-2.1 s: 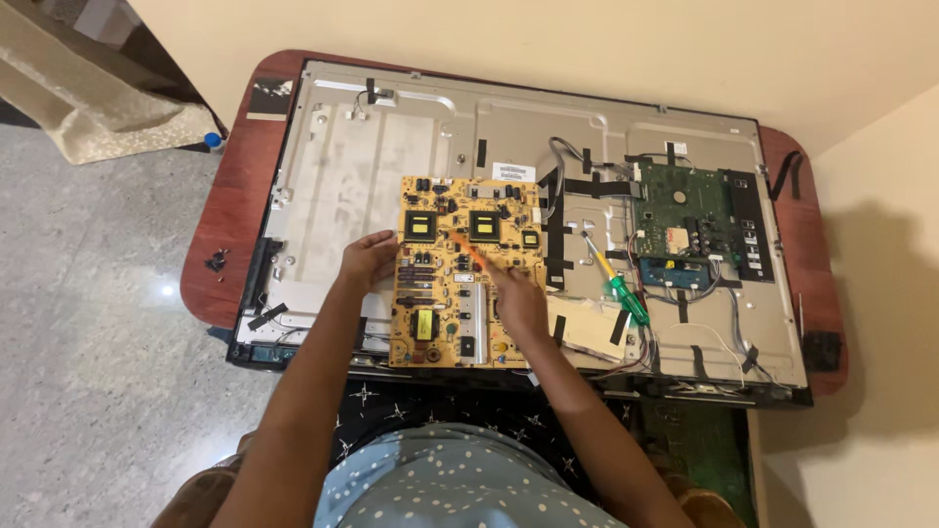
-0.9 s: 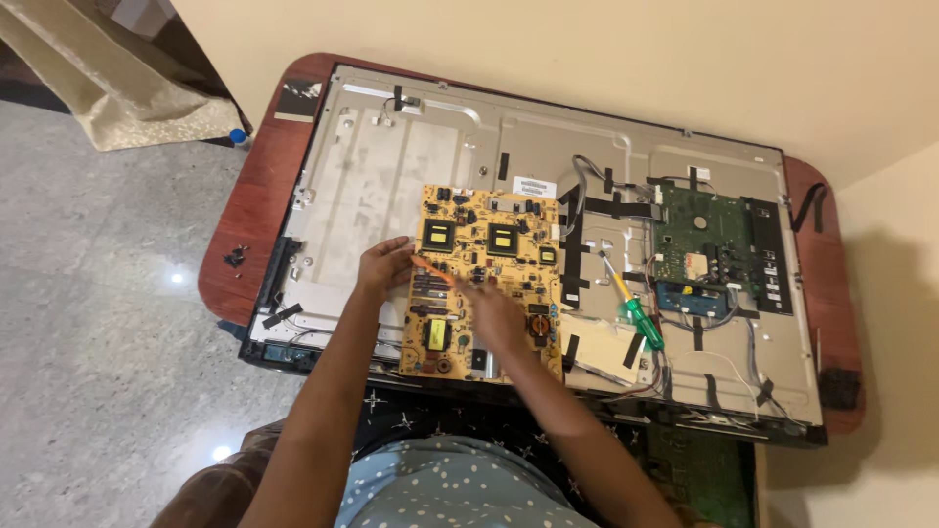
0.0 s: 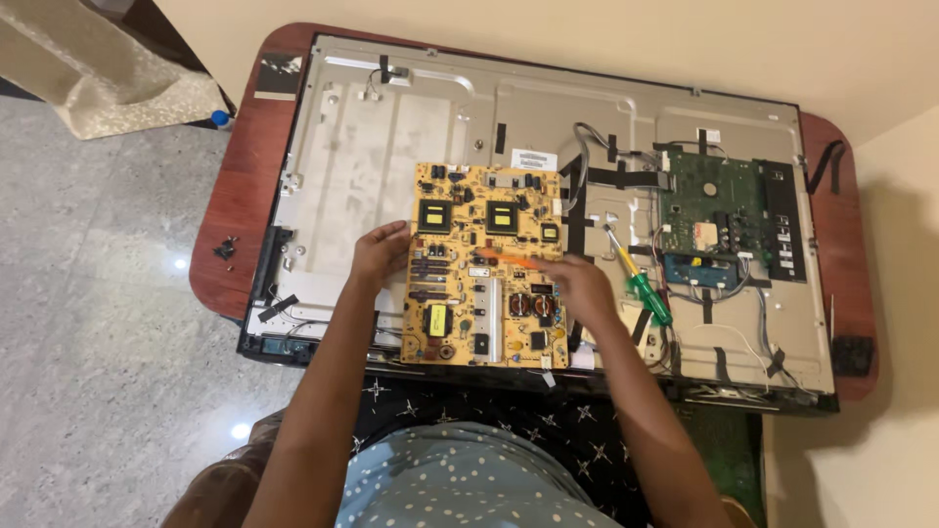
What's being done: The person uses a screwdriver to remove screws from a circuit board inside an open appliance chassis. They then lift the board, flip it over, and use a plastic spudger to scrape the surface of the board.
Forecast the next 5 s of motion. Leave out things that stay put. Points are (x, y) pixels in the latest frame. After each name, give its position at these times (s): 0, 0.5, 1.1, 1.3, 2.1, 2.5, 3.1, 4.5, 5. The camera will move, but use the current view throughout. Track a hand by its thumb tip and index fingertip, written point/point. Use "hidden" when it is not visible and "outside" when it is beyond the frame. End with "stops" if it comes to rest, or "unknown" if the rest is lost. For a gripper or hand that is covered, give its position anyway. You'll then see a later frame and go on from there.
yellow power circuit board: (486, 265) (485, 262) (485, 239) (485, 238) (486, 209) stops
orange plastic brush: (514, 260) (537, 235) (547, 204) (552, 204) (546, 170) (491, 198) (450, 217) (415, 262) (414, 267)
left hand: (405, 237)/(404, 226) (406, 268)/(403, 260) (414, 246)/(414, 229) (412, 248)/(411, 230) (413, 220)/(414, 205) (417, 225)/(414, 203) (402, 224)/(408, 223) (263, 241)/(250, 241) (231, 270)/(213, 277)
right hand: (554, 273)/(537, 260) (569, 263)/(553, 242) (564, 232)/(558, 210) (563, 241)/(560, 219) (561, 205)/(558, 185) (524, 218)/(510, 200) (471, 258)/(472, 217) (449, 295)/(444, 257) (449, 298)/(444, 263)

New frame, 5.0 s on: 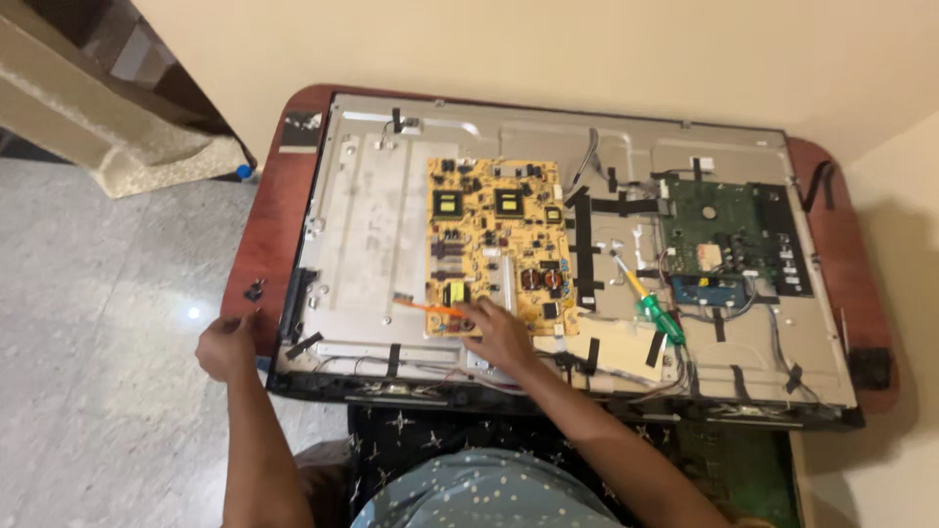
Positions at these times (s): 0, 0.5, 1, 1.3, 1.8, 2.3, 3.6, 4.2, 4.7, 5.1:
orange plastic brush: (431, 308) (831, 355) (532, 258) (485, 248) (538, 264) (526, 318) (518, 279) (530, 289) (552, 302) (551, 297)
left hand: (257, 316)/(239, 323) (337, 291)/(336, 272) (436, 271)/(443, 270) (425, 270)/(439, 270) (425, 272)/(435, 269) stops
right hand: (465, 337)/(460, 303) (801, 351)/(794, 352) (542, 270)/(530, 268) (511, 269)/(492, 250) (557, 298)/(540, 278) (556, 338)/(543, 320) (530, 316)/(527, 283) (567, 318)/(551, 293) (567, 340)/(571, 312) (570, 336)/(565, 305)

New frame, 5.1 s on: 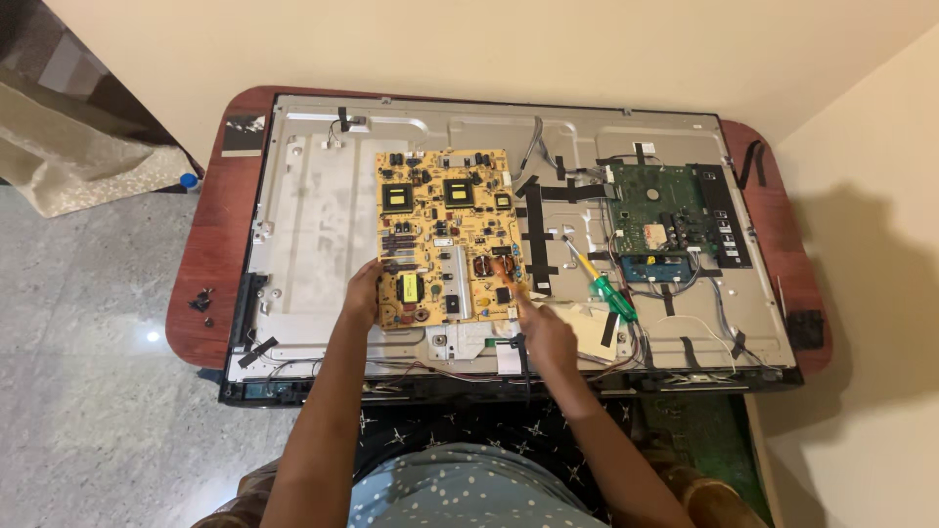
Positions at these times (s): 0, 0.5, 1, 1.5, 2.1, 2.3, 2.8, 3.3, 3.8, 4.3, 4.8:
orange plastic brush: (509, 280) (490, 281) (485, 289) (508, 301) (523, 299) (533, 328) (517, 250) (535, 275) (524, 247) (506, 225) (469, 250)
right hand: (531, 317)/(524, 287) (515, 319)/(501, 287) (508, 330)/(494, 296) (531, 337)/(519, 312) (551, 343)/(539, 313) (557, 364)/(548, 337) (533, 288)/(526, 259) (544, 315)/(545, 295) (538, 287)/(533, 255) (528, 265)/(505, 238) (502, 275)/(482, 255)

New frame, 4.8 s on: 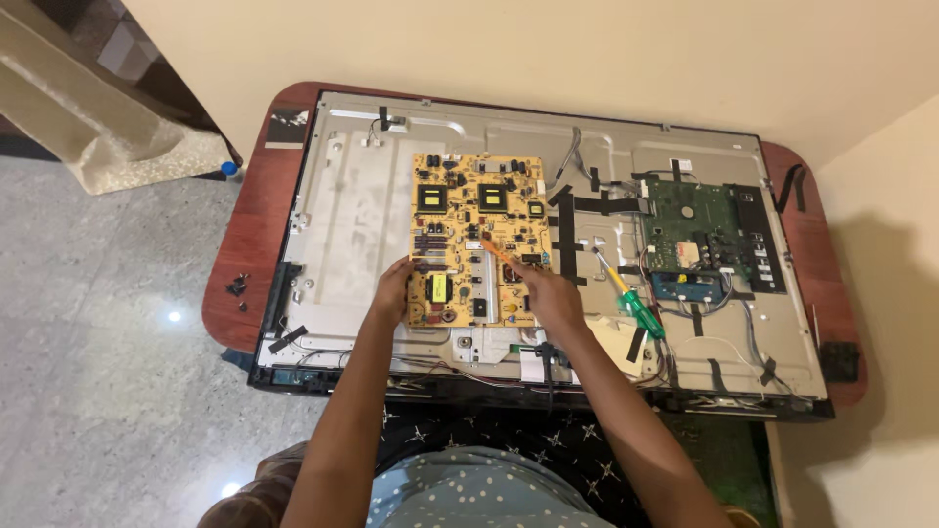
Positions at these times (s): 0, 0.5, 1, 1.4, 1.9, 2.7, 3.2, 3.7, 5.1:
orange plastic brush: (500, 255) (495, 248) (497, 246) (470, 245) (465, 271) (471, 294) (464, 315) (476, 319) (429, 291)
right hand: (531, 283)/(512, 262) (532, 259)/(516, 255) (532, 249)/(512, 241) (504, 248)/(488, 245) (484, 309)/(475, 278) (498, 329)/(485, 303) (497, 350)/(481, 323) (512, 353)/(493, 326) (461, 315)/(442, 296)

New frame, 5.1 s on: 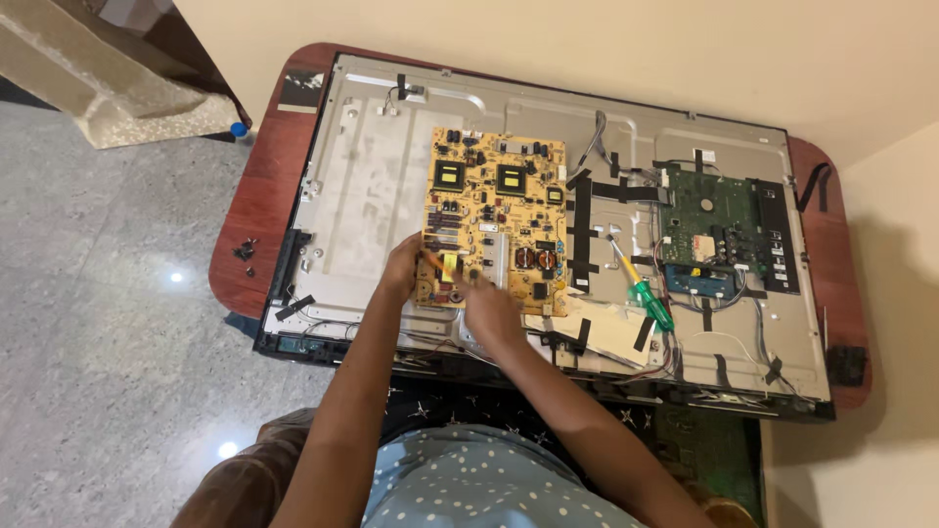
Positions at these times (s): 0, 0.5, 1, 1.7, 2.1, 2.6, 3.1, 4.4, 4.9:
orange plastic brush: (443, 268) (443, 273) (445, 291) (532, 280) (533, 317) (572, 316) (568, 278) (472, 213) (466, 178)
right hand: (475, 295)/(456, 274) (462, 297)/(459, 283) (481, 317)/(456, 291) (555, 320)/(541, 291) (573, 352)/(556, 322) (602, 352)/(591, 322) (590, 317)/(584, 290) (509, 234)/(482, 214) (489, 193)/(477, 187)

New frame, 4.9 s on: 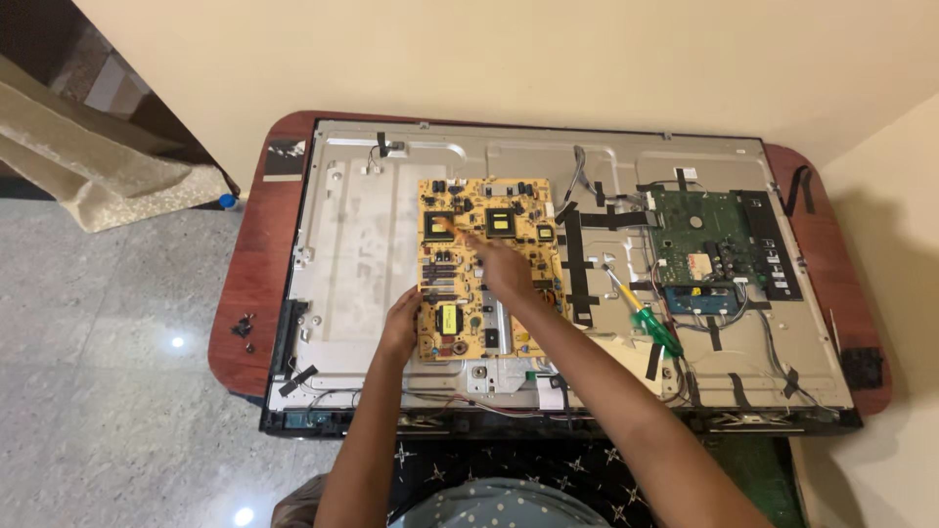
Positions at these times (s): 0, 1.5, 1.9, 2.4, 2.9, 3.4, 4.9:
yellow power circuit board: (489, 267) (496, 269) (495, 271) (493, 267) (495, 269) (495, 270) (622, 248)
orange plastic brush: (456, 232) (521, 234) (523, 241) (526, 230) (527, 234) (499, 267) (751, 316)
left hand: (419, 295)/(428, 285) (423, 298)/(432, 289) (423, 297)/(433, 289) (423, 297)/(433, 287) (424, 298)/(432, 289) (435, 296)/(430, 280) (547, 301)/(538, 283)
right hand: (480, 244)/(468, 239) (552, 260)/(529, 234) (552, 267)/(530, 245) (552, 260)/(540, 237) (548, 273)/(539, 246) (487, 322)/(517, 310) (669, 286)/(685, 274)

